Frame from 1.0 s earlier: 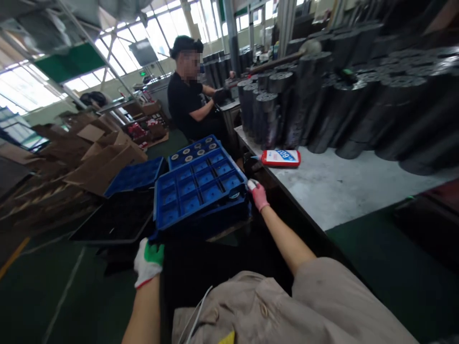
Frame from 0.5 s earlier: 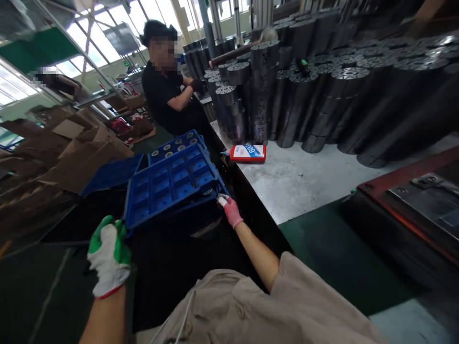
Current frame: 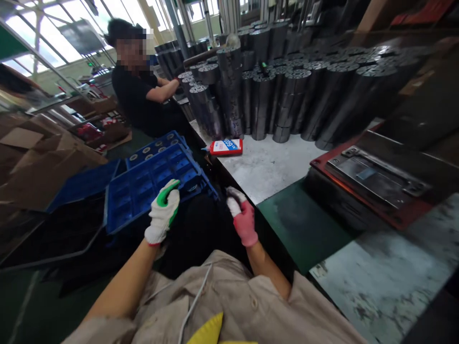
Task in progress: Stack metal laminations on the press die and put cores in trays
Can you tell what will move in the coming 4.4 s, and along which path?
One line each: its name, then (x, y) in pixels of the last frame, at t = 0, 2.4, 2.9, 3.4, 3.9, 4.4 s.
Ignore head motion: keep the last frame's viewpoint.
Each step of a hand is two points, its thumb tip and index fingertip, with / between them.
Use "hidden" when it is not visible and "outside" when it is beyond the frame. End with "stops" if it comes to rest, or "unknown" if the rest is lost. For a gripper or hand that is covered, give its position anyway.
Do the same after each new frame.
left hand: (183, 188)/(183, 182) (216, 191)/(220, 189) (225, 155)/(227, 134) (215, 158)/(219, 141) (211, 155)/(215, 141) (213, 153)/(217, 138)

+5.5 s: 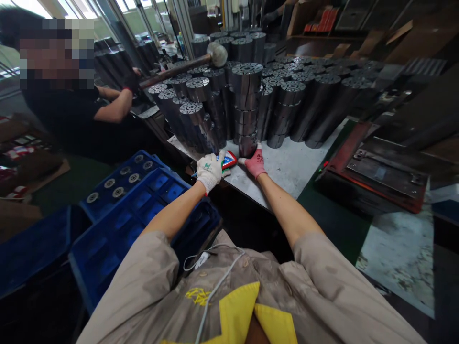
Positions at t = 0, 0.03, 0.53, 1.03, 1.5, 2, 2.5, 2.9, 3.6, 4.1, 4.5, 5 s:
tall stack of metal rotor cores: (247, 113) (248, 113) (262, 117) (274, 125) (296, 136) (310, 132) (318, 133) stops
single slotted metal rotor core: hidden hidden hidden hidden hidden (322, 84) (366, 183) (324, 205) stops
left hand: (230, 171)/(222, 153) (231, 171)/(223, 153) (237, 171)/(230, 151) (282, 85)/(277, 55) (329, 103)/(319, 69) (339, 94)/(351, 49) (383, 207)/(384, 152) (339, 220)/(337, 191) (335, 215)/(331, 188) (339, 217)/(330, 188) (329, 216)/(335, 194) (329, 215)/(338, 195)
right hand: (239, 160)/(255, 141) (239, 160)/(256, 141) (249, 165)/(265, 144) (256, 168)/(271, 148) (273, 174)/(285, 151) (282, 178)/(291, 157) (345, 244)/(347, 230) (350, 237)/(348, 228) (361, 176)/(377, 176) (350, 199)/(342, 195) (336, 207)/(328, 204) (331, 207)/(326, 205)

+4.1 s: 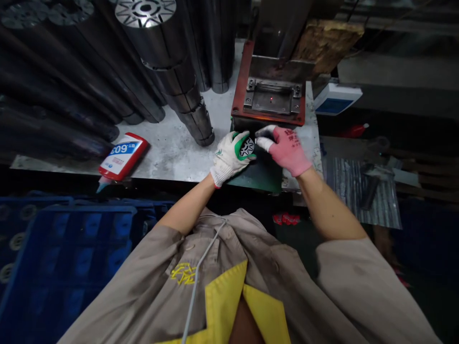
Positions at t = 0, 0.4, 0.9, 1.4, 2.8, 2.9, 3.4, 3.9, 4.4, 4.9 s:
left hand: (260, 157)/(247, 133) (252, 161)/(251, 137) (252, 160)/(253, 138) (258, 159)/(249, 133) (254, 158)/(247, 133) (254, 158)/(248, 133) (251, 158)/(250, 135) (253, 148)/(250, 134) (258, 157)/(249, 134) (256, 158)/(250, 134)
right hand: (258, 139)/(253, 137) (254, 150)/(249, 150) (250, 152)/(249, 152) (253, 102)/(266, 100) (258, 124)/(259, 119) (259, 111)/(267, 103) (252, 150)/(248, 151) (259, 105)/(269, 97) (254, 145)/(253, 145) (260, 126)/(258, 128)

